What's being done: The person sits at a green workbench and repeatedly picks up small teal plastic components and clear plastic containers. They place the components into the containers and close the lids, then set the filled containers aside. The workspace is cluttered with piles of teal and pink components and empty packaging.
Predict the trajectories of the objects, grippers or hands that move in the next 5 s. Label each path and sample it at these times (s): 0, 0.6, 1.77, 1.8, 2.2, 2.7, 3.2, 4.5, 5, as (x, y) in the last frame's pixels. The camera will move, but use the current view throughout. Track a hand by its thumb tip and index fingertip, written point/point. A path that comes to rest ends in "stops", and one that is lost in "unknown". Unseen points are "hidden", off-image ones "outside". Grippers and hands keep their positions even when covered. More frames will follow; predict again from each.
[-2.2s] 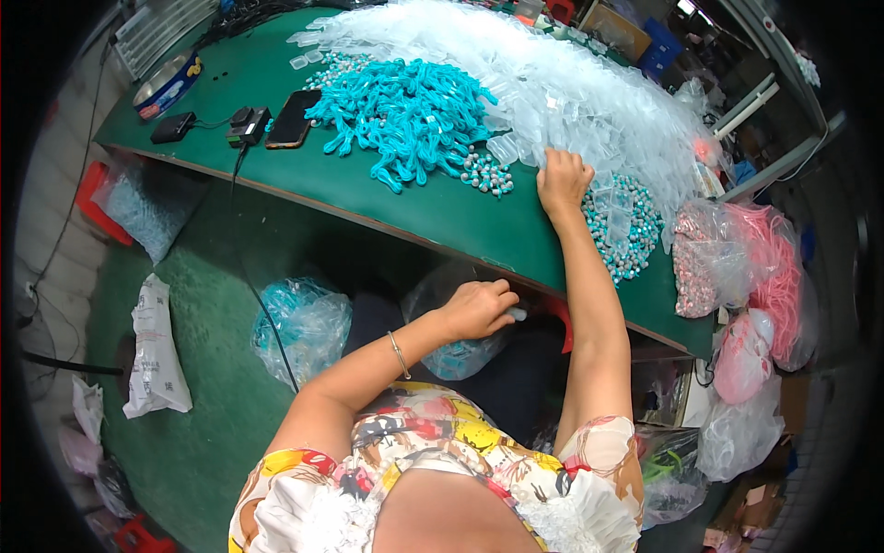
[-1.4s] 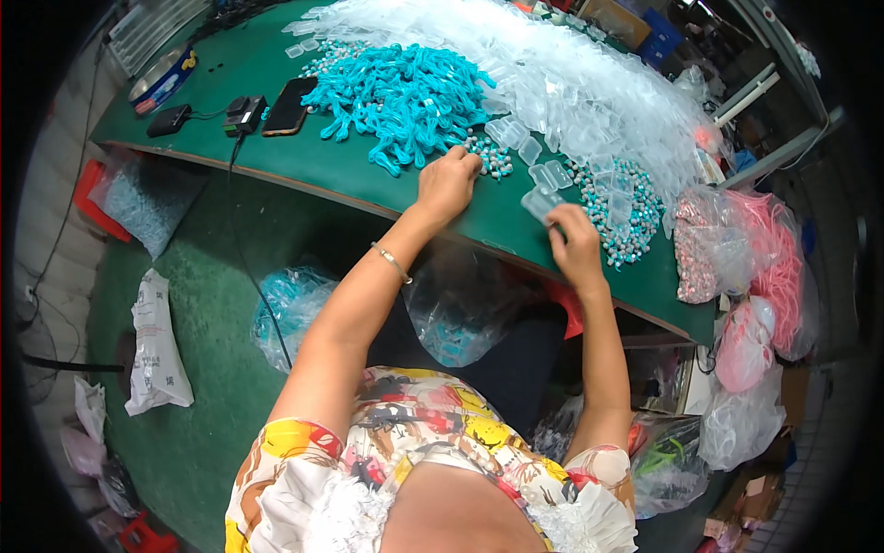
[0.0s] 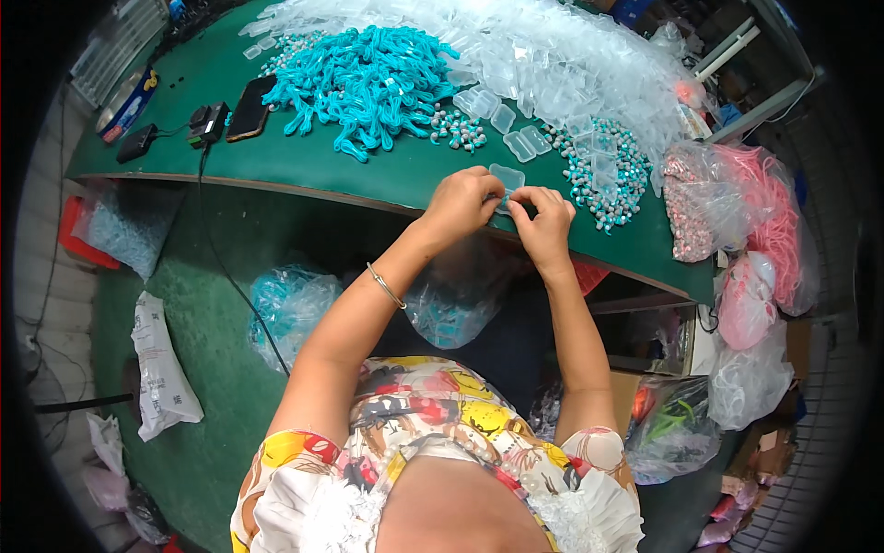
small clear plastic case: (506, 188) (499, 191) (492, 192) (494, 192) (498, 194) (498, 203) (492, 204) hidden hidden
left hand: (496, 198)/(497, 192) (488, 218)/(489, 185) (489, 218)/(483, 186) (489, 218)/(483, 186) (491, 218)/(487, 173) (492, 208)/(489, 186) (484, 206)/(475, 196) (454, 149)/(449, 142) (456, 157)/(455, 147)
right hand: (510, 205)/(514, 201) (499, 159)/(501, 155) (509, 197)/(507, 187) (510, 196)/(508, 187) (510, 181)/(512, 169) (510, 215)/(511, 192) (497, 212)/(498, 197) (542, 159)/(542, 153) (536, 155)/(535, 148)

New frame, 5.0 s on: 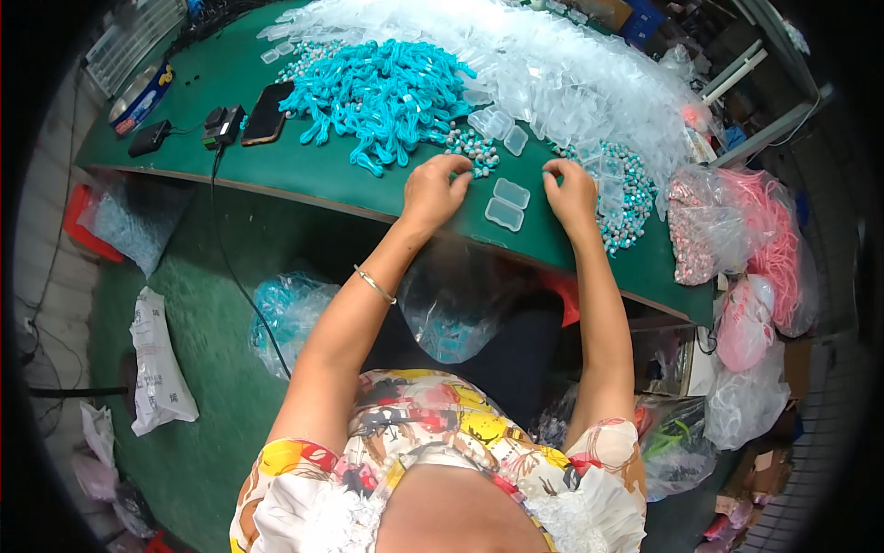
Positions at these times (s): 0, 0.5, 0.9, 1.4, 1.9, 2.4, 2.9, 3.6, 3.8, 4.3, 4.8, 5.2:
small clear plastic case: (507, 205) (505, 201) (502, 207) (499, 215) (498, 205) (497, 204) (503, 212) (495, 295) hidden hidden hidden hidden
small clear plastic case: (515, 140) (515, 140) (515, 140) (515, 140) (515, 140) (515, 140) (515, 140) (518, 131) (533, 172) (516, 199) stops
coiled teal cord: hidden hidden hidden (452, 163) (503, 195) (501, 214) (503, 214) (495, 297) hidden hidden hidden hidden
left hand: (469, 176)/(468, 165) (492, 213)/(489, 205) (489, 228)/(487, 204) (490, 227)/(490, 209) (490, 227)/(485, 188) (490, 227)/(488, 202) (494, 218)/(491, 200) (505, 274)/(498, 258) (473, 182)/(476, 170) (474, 179)/(476, 173) (512, 205)/(507, 196) (511, 214)/(508, 192)
right hand: (546, 176)/(547, 170) (505, 216)/(507, 211) (429, 163)/(438, 152) (468, 168)/(467, 149) (522, 204)/(517, 189) (512, 200)/(512, 183) (504, 227)/(510, 206) (521, 143)/(530, 130) (548, 172)/(555, 160) (565, 170)/(568, 166) (540, 211)/(541, 203) (533, 217)/(523, 211)

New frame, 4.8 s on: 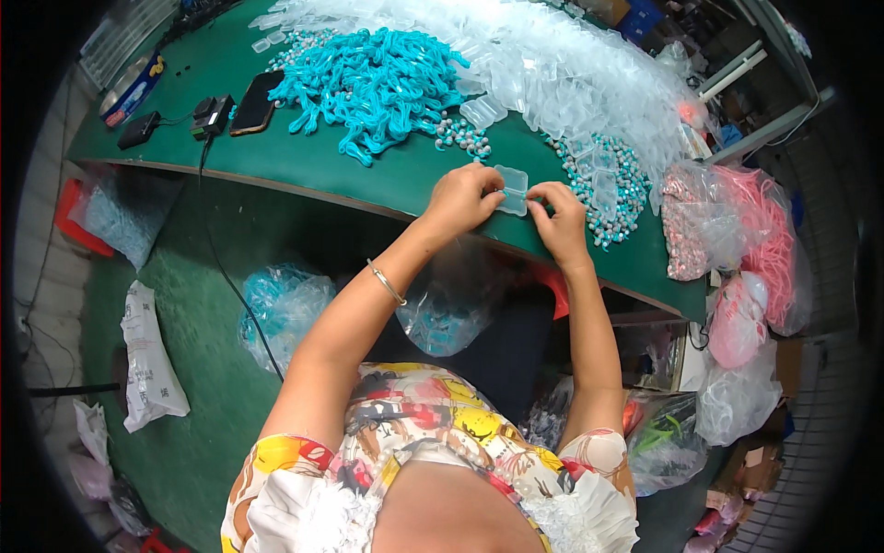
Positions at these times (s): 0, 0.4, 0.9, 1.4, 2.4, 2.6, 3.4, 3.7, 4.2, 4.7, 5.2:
small clear plastic case: (510, 191) (507, 191) (486, 198) (488, 197) (491, 187) (493, 205) (484, 195) (485, 203) (481, 206) (480, 280) hidden
small clear plastic case: (482, 112) (482, 112) (482, 112) (482, 112) (482, 112) (482, 112) (482, 112) (482, 112) (482, 112) (482, 110) (525, 160)
coiled teal cord: hidden hidden hidden (360, 150) (364, 153) (449, 144) (485, 205) (485, 209) (480, 208) hidden hidden
left hand: (502, 196)/(496, 187) (501, 206)/(498, 183) (476, 226)/(477, 196) (477, 224)/(477, 194) (484, 218)/(471, 200) (477, 225)/(475, 198) (474, 224)/(471, 194) (475, 224)/(475, 182) (473, 209)/(467, 204) (493, 268)/(486, 250) (483, 217)/(483, 208)
right hand: (530, 203)/(532, 195) (523, 209)/(513, 203) (487, 163)/(478, 156) (501, 212)/(504, 196) (376, 156)/(382, 151) (458, 158)/(460, 148) (498, 176)/(493, 163) (499, 194)/(502, 177) (483, 211)/(481, 201) (485, 119)/(492, 111) (569, 164)/(571, 150)

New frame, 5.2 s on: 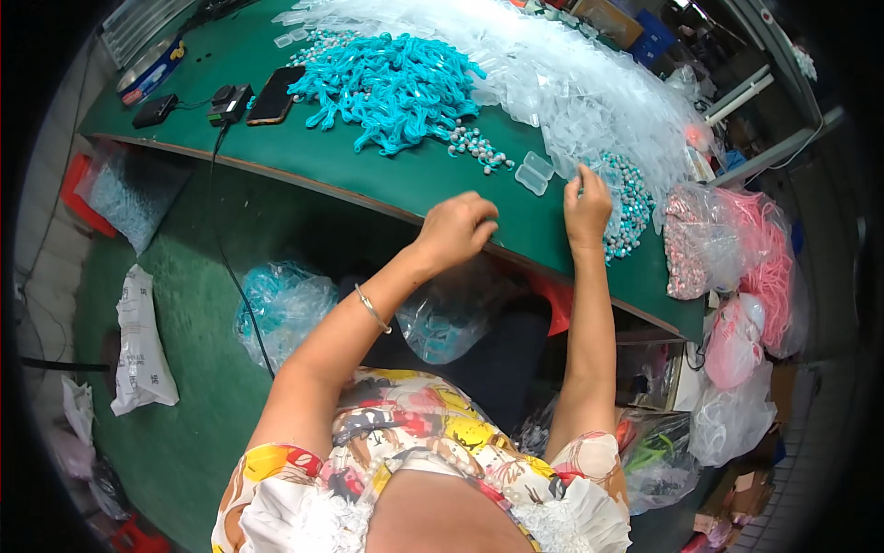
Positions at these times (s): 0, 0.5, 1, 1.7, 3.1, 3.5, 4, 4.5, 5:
small clear plastic case: (566, 165) (516, 220) (515, 223) (509, 217) (489, 204) (495, 207) (493, 219) stops
left hand: (491, 225)/(491, 216) (486, 172)/(482, 163) (494, 208)/(493, 196) (500, 237)/(499, 217) (480, 227)/(477, 199) (480, 229)/(479, 201) (482, 225)/(489, 196) (478, 221)/(470, 211) (482, 230)/(478, 201)
right hand: (577, 179)/(580, 166) (526, 200)/(525, 190) (576, 202)/(576, 198) (518, 232)/(513, 225) (506, 215)/(502, 207) (508, 200)/(510, 183) (508, 229)/(508, 210) (488, 227)/(494, 214) (492, 234)/(500, 199)

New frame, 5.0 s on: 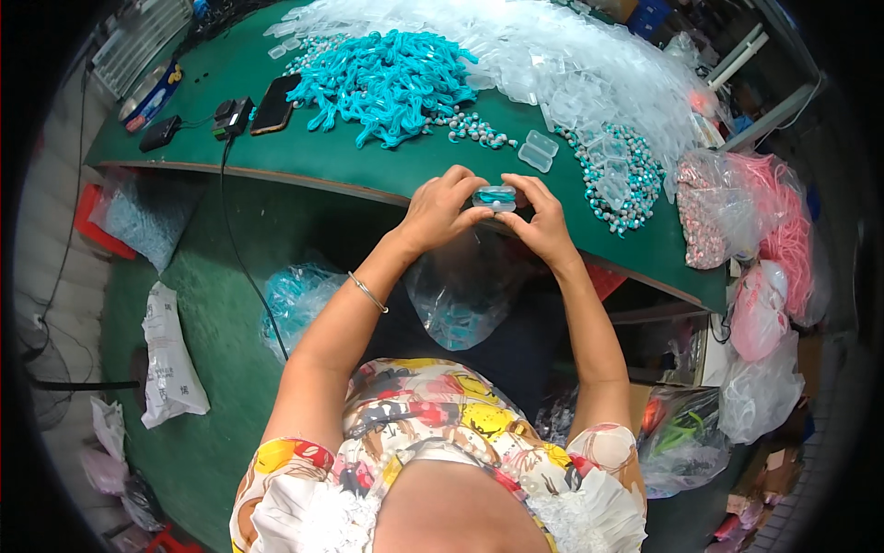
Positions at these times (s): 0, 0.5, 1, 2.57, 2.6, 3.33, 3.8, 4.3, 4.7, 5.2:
small clear plastic case: (537, 151) (537, 151) (537, 151) (537, 151) (537, 151) (537, 151) (536, 171) (533, 174) (532, 184) (524, 188)
left hand: (489, 212)/(483, 184) (486, 211)/(480, 186) (490, 212)/(481, 186) (482, 210)/(489, 184) (482, 209)/(489, 181) (521, 220)/(527, 180) (489, 310)/(488, 295) (471, 283)/(477, 273) (494, 155)/(495, 142) (491, 149)/(484, 146)
right hand: (500, 215)/(504, 179) (498, 213)/(509, 184) (502, 210)/(514, 182) (522, 211)/(517, 187) (527, 211)/(521, 185) (538, 194)/(541, 173) (531, 195)/(531, 188) (532, 194)/(531, 188) (528, 202)/(531, 204) (551, 196)/(552, 186)

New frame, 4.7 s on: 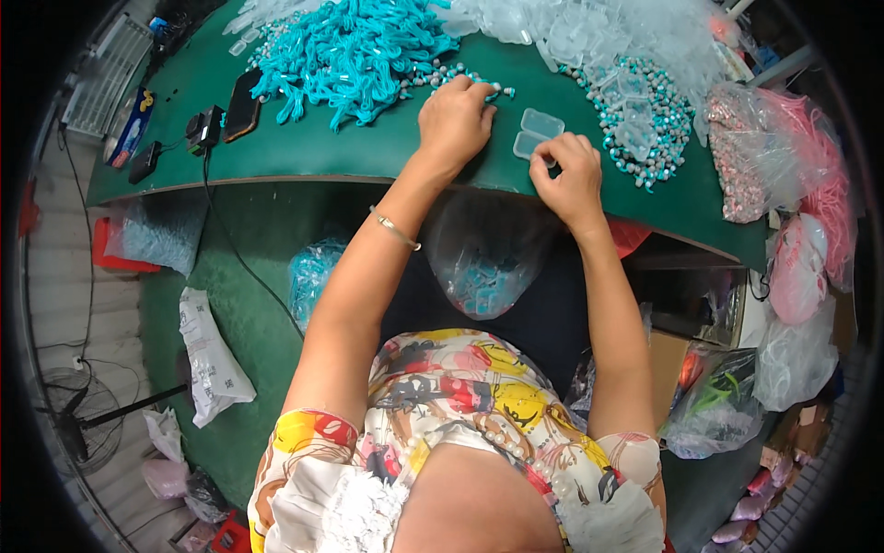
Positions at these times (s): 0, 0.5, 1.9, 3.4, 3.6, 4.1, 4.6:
small clear plastic case: (539, 135) (530, 141) (529, 132) (484, 139) (485, 139) (489, 148) (484, 154)
left hand: (490, 107)/(489, 93) (485, 101)/(477, 98) (513, 145)/(509, 136) (480, 170)/(470, 137) (479, 170)/(470, 138) (479, 173)/(470, 138) (472, 170)/(460, 146)
right hand: (537, 158)/(540, 159) (563, 148)/(562, 137) (531, 148)/(532, 140) (497, 148)/(494, 140) (497, 128)/(494, 113) (504, 133)/(505, 121) (504, 152)/(503, 138)

